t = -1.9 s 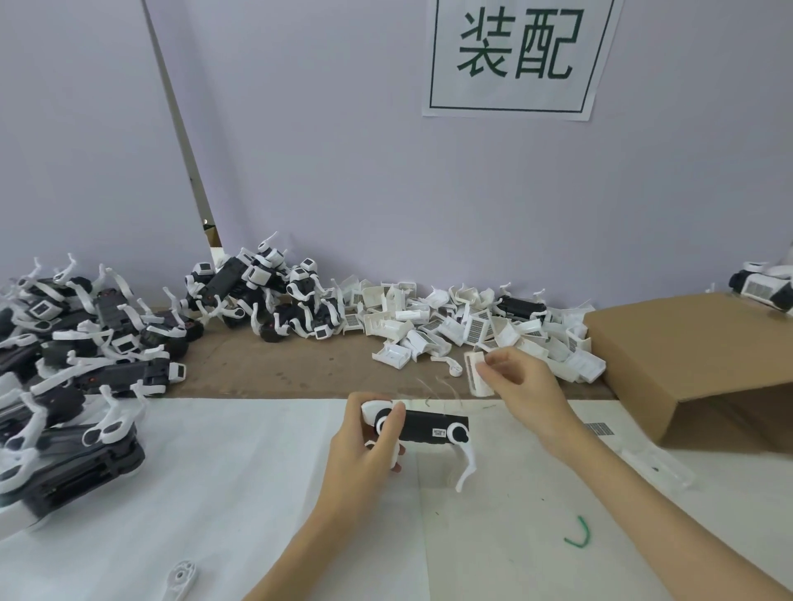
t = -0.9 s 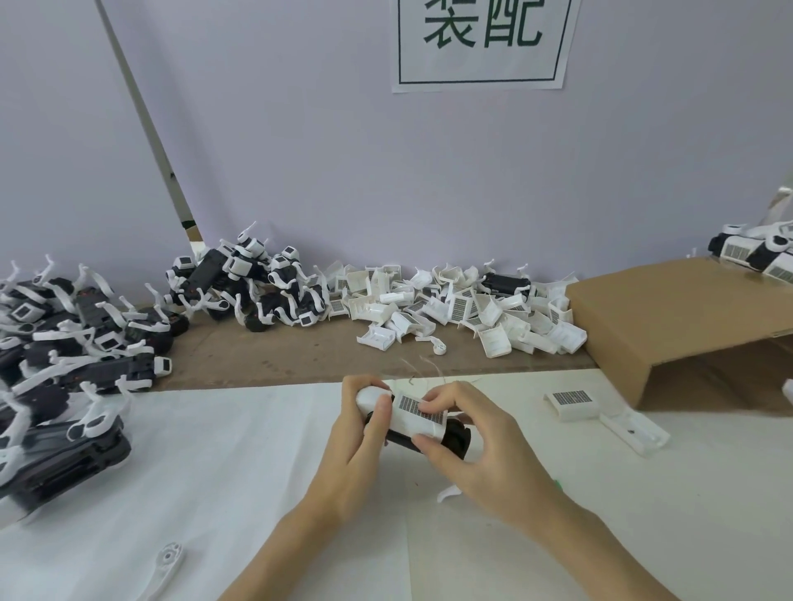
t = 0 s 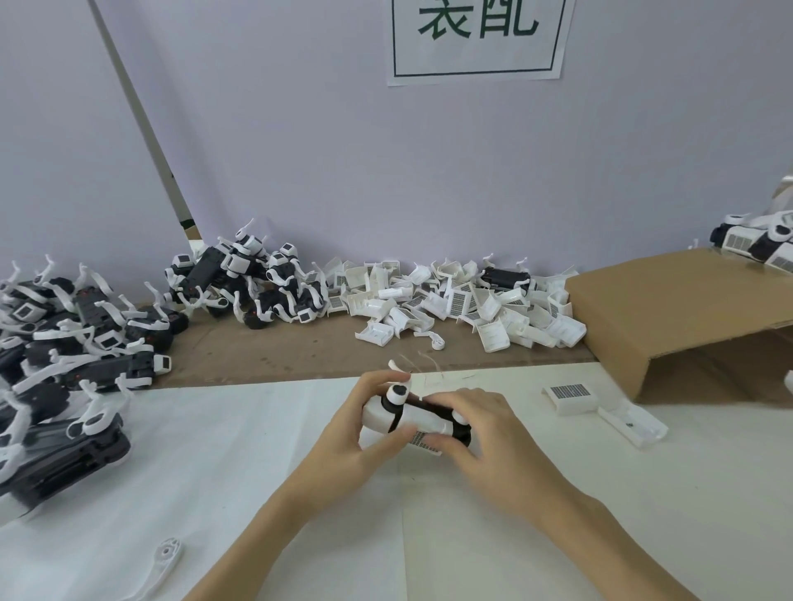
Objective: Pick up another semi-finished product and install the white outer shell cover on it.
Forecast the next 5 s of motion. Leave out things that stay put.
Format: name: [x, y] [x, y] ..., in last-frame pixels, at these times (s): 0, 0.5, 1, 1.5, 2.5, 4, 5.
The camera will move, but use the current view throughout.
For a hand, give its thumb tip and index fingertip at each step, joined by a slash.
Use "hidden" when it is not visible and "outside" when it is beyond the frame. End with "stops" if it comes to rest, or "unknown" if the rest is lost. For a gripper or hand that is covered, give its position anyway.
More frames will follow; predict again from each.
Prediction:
black and white robot dog toy: [418, 420] [420, 422] [442, 430] [421, 422] [430, 413] [417, 407] [422, 399]
white shell cover with grille: [424, 430] [426, 433] [444, 416] [423, 408] [436, 401] [429, 405] [429, 390]
left hand: [411, 425]/[404, 376] [414, 426]/[416, 385] [440, 458]/[431, 386] [420, 424]/[418, 395] [426, 418]/[420, 386] [429, 415]/[388, 384] [408, 400]/[402, 374]
right hand: [424, 435]/[422, 402] [429, 435]/[427, 409] [456, 388]/[444, 399] [425, 437]/[419, 398] [435, 421]/[430, 378] [424, 424]/[420, 377] [433, 422]/[437, 391]

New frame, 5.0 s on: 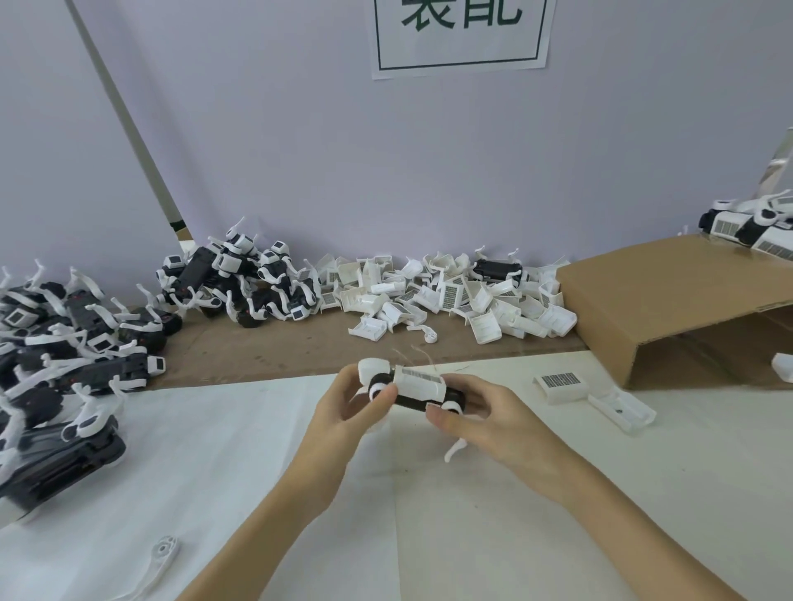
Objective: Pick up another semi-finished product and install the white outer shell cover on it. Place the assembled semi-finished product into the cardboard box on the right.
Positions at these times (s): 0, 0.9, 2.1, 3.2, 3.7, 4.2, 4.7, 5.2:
black and white robot dog toy: [413, 392] [522, 261] hidden hidden hidden hidden hidden hidden
black and white robot dog toy: hidden hidden [310, 301] [389, 345] [416, 354] [453, 392] [444, 401] [448, 398]
black and white robot dog toy: hidden hidden hidden [364, 305] [362, 327] stops
left hand: [398, 393]/[393, 367] [346, 377]/[378, 382] [324, 317]/[316, 297] [373, 365]/[360, 334] [393, 374]/[385, 337] [420, 380]/[397, 353] [430, 412]/[424, 389] [407, 407]/[402, 351]
right hand: [424, 414]/[427, 384] [548, 256]/[527, 270] [450, 309]/[431, 315] [475, 389]/[456, 383] [481, 377]/[460, 373] [488, 365]/[458, 378] [473, 379]/[458, 376] [487, 380]/[459, 386]

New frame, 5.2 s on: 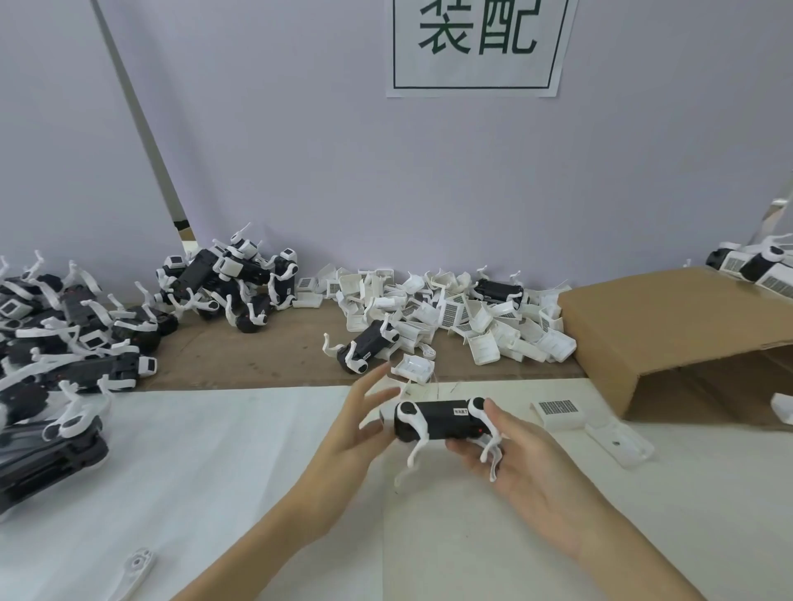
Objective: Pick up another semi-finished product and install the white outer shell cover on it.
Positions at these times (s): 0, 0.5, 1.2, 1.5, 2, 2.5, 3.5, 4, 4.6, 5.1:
black and white robot dog toy: [444, 420] [423, 410] [444, 430] [446, 424] [442, 424] [444, 431] [448, 414] [405, 428] [392, 427] [398, 429]
white shell cover with grille: hidden hidden hidden hidden hidden hidden hidden [411, 394] [395, 388] [479, 385]
left hand: [401, 426]/[399, 369] [399, 408]/[393, 366] [409, 404]/[434, 391] [434, 439]/[424, 390] [423, 434]/[419, 376] [435, 461]/[427, 386] [416, 395]/[434, 393] [414, 461]/[402, 395] [394, 448]/[370, 397] [396, 449]/[379, 409]
right hand: [484, 404]/[455, 408] [446, 445]/[443, 399] [445, 452]/[458, 384] [455, 447]/[472, 388] [461, 424]/[469, 390] [482, 396]/[462, 392] [489, 409]/[455, 401] [428, 456]/[433, 394] [405, 404]/[401, 402] [485, 371]/[469, 348]

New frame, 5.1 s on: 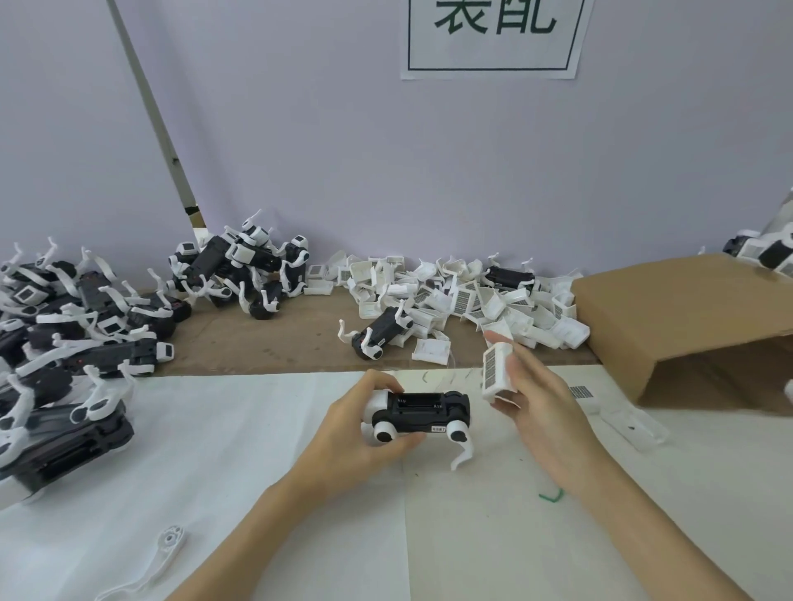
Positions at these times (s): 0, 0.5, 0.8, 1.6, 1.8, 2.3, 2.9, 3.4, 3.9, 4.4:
black and white robot dog toy: [419, 413] [419, 414] [425, 419] [449, 427] [443, 403] [430, 422] [429, 417] [431, 419] [426, 406] [427, 418]
white shell cover with grille: [498, 371] [421, 405] [426, 409] [452, 421] [446, 406] [432, 429] [429, 402] [431, 407] [431, 395] [433, 421]
left hand: [416, 432]/[400, 394] [422, 434]/[400, 389] [424, 439]/[412, 383] [452, 455]/[444, 383] [432, 417]/[423, 371] [416, 402]/[418, 382] [427, 423]/[426, 393] [430, 424]/[431, 398] [408, 373]/[406, 382] [421, 409]/[415, 360]
right hand: [504, 357]/[489, 334] [424, 420]/[426, 393] [429, 423]/[426, 392] [453, 413]/[447, 400] [439, 424]/[446, 384] [440, 415]/[438, 405] [431, 435]/[428, 395] [430, 430]/[438, 406] [439, 424]/[440, 387] [443, 417]/[438, 403]

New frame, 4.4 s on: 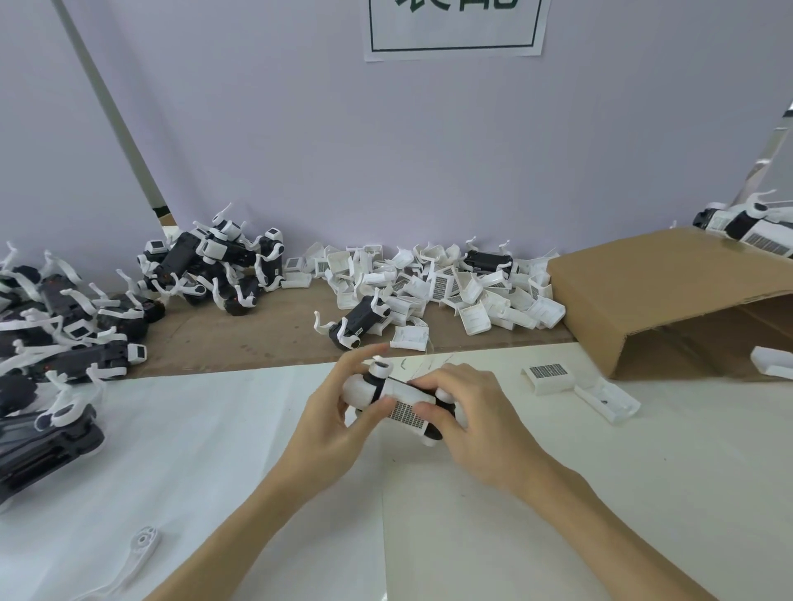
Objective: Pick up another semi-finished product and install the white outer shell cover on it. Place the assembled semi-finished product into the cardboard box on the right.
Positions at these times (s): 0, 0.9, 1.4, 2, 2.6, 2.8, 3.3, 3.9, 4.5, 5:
black and white robot dog toy: [400, 404] [406, 400] [407, 390] [404, 400] [539, 231] [722, 166] hidden hidden hidden hidden
white shell cover with grille: [406, 406] [425, 392] [418, 384] [408, 397] hidden hidden hidden hidden hidden hidden
black and white robot dog toy: [359, 321] [359, 321] [359, 321] [359, 321] [359, 321] [359, 321] [360, 318] [409, 386] [426, 384] [408, 383]
left hand: [393, 396]/[386, 347] [448, 420]/[386, 389] [384, 372]/[382, 374] [391, 437]/[378, 366] [359, 385]/[363, 367] [374, 391]/[367, 379] [367, 340]/[340, 297] [382, 380]/[358, 343] [384, 430]/[389, 368] [375, 380]/[382, 364]
right hand: [417, 402]/[411, 388] [430, 419]/[406, 373] [411, 411]/[409, 354] [418, 432]/[418, 354] [577, 222]/[526, 247] [583, 209]/[531, 240] [488, 344]/[464, 357] [440, 372]/[419, 377] [462, 365]/[448, 361] [435, 379]/[442, 336]

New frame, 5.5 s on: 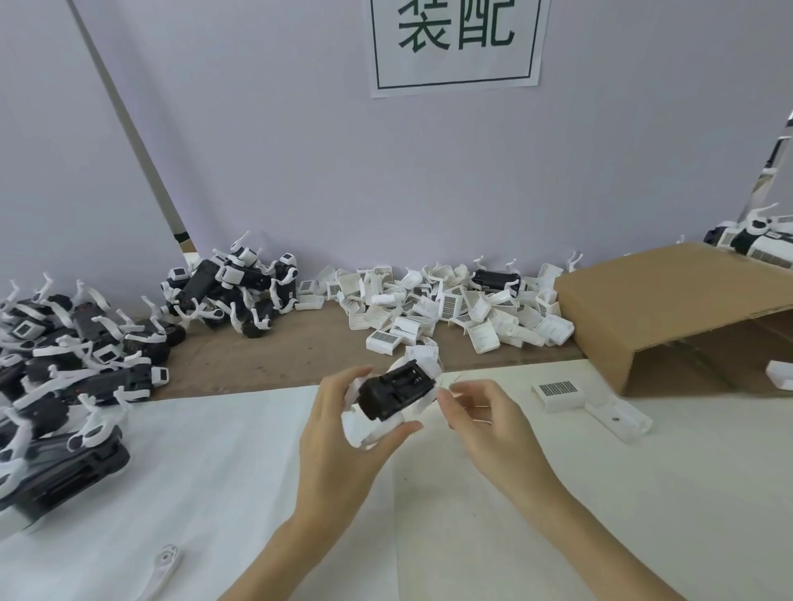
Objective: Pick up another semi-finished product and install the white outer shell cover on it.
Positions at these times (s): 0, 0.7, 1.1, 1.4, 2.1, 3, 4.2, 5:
black and white robot dog toy: [396, 390] [412, 401] [410, 400] [426, 417] [411, 413] [429, 415] [417, 418] [394, 414]
left hand: [424, 426]/[378, 374] [384, 400]/[383, 384] [387, 401]/[384, 390] [463, 444]/[422, 387] [391, 394]/[386, 393] [415, 449]/[393, 365] [411, 444]/[390, 403] [388, 397]/[366, 410]
right hand: [438, 389]/[443, 387] [450, 402]/[434, 391] [446, 405]/[435, 378] [432, 441]/[406, 404] [428, 428]/[424, 399] [463, 375]/[441, 394] [477, 370]/[458, 410] [430, 425]/[420, 396]

